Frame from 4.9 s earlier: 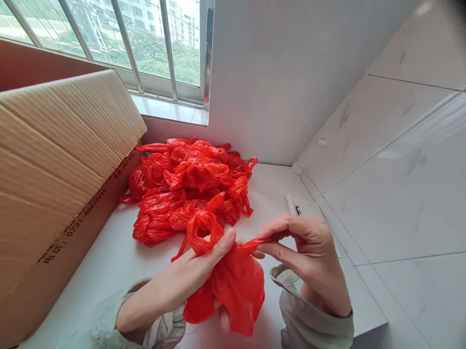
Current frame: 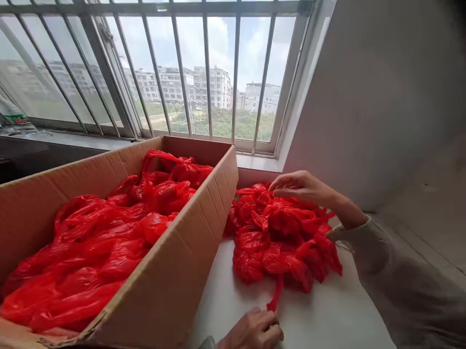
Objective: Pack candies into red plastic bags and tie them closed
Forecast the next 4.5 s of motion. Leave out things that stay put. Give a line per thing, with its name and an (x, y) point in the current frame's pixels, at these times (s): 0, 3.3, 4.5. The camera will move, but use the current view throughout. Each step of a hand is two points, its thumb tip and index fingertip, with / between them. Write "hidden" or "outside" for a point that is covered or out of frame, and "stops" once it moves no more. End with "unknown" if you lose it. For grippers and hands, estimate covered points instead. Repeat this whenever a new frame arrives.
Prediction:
red plastic bag with candies: (285, 267) (353, 315) (329, 318)
red candy packet: hidden (348, 312) (333, 309)
red candy packet: hidden (368, 308) (341, 310)
left hand: (279, 341)/(278, 347) (314, 316)/(329, 313) (315, 306)/(327, 312)
right hand: (274, 194)/(269, 195) (420, 345)/(385, 315) (341, 316)/(343, 315)

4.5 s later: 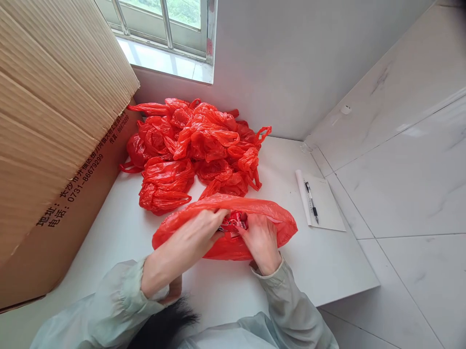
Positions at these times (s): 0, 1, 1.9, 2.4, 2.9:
red plastic bag with candies: (227, 229) (224, 225) (223, 226) (223, 228) (216, 232)
red candy packet: (229, 223) (219, 229) (210, 231) hidden hidden
red candy packet: (240, 220) (234, 218) (237, 224) (233, 221) (229, 227)
left hand: (212, 226)/(223, 226) (227, 214)/(209, 225) (207, 222)/(206, 228) (212, 227)/(223, 229) (203, 232)/(203, 244)
right hand: (240, 224)/(242, 223) (229, 228)/(227, 233) (244, 225)/(241, 222) (242, 228)/(237, 223) (239, 233)/(233, 228)

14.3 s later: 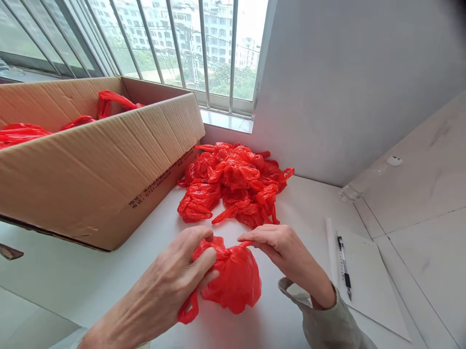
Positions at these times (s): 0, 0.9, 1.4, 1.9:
red plastic bag with candies: (230, 275) (189, 238) (163, 250) (162, 237)
right hand: (251, 239)/(238, 245) (258, 256)/(249, 233) unknown

